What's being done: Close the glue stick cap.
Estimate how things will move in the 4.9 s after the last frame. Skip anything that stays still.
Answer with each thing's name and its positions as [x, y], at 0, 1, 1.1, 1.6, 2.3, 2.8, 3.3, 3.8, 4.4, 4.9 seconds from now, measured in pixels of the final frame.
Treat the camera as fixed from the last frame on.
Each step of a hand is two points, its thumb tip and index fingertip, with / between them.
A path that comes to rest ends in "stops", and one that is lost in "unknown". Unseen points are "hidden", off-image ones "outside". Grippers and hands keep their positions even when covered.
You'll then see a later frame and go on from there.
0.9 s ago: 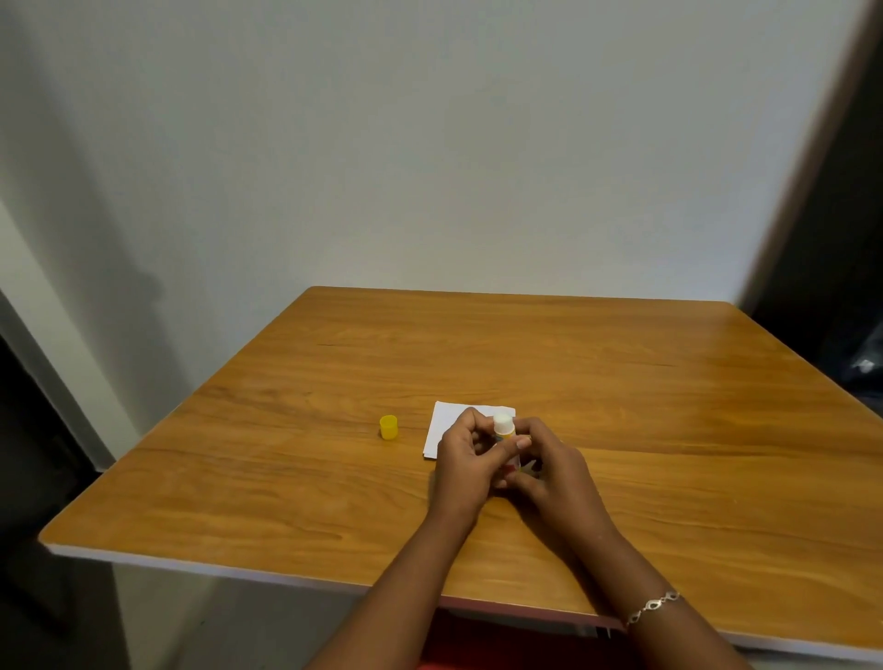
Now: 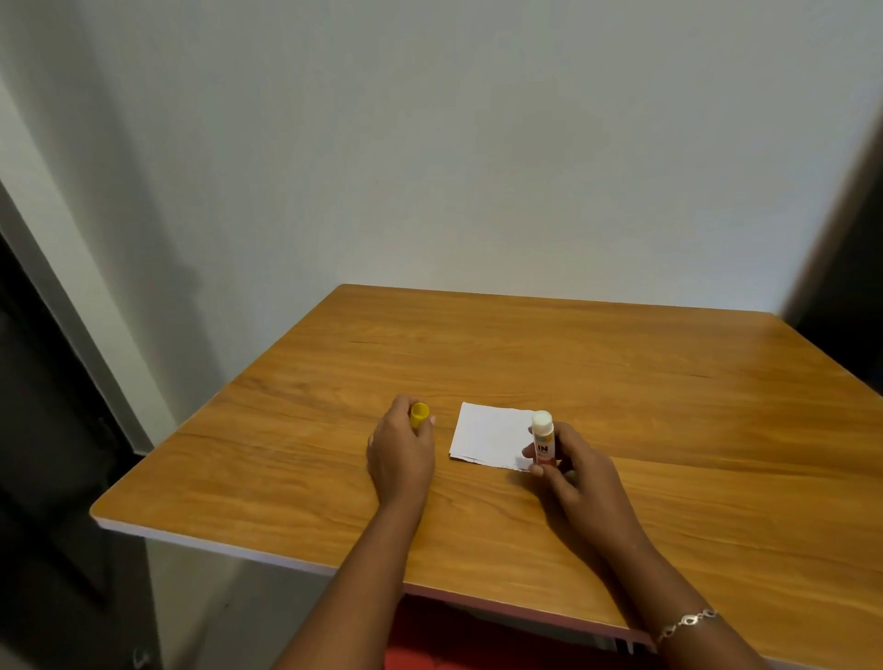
yellow glue stick cap: [419, 414] [487, 420] [491, 422] [491, 423] [510, 420] [530, 416] [543, 413] [593, 398] [586, 401] [585, 401]
glue stick tube: [544, 439] [527, 432] [525, 433] [515, 441] [526, 440] [544, 439] [553, 437] [585, 420] [582, 424] [579, 426]
left hand: [428, 415]/[420, 402] [488, 422]/[491, 408] [489, 422]/[494, 410] [485, 414]/[493, 410] [506, 410]/[500, 399] [522, 407]/[525, 397] [536, 406]/[539, 391] [510, 432]/[515, 417] [510, 448]/[526, 435] [524, 437]/[522, 414]
right hand: [533, 464]/[527, 426] [535, 453]/[518, 423] [534, 454]/[518, 424] [530, 460]/[515, 425] [536, 459]/[527, 427] [545, 450]/[533, 449] [550, 441]/[541, 454] [571, 422]/[578, 423] [564, 427]/[582, 428] [554, 450]/[585, 400]

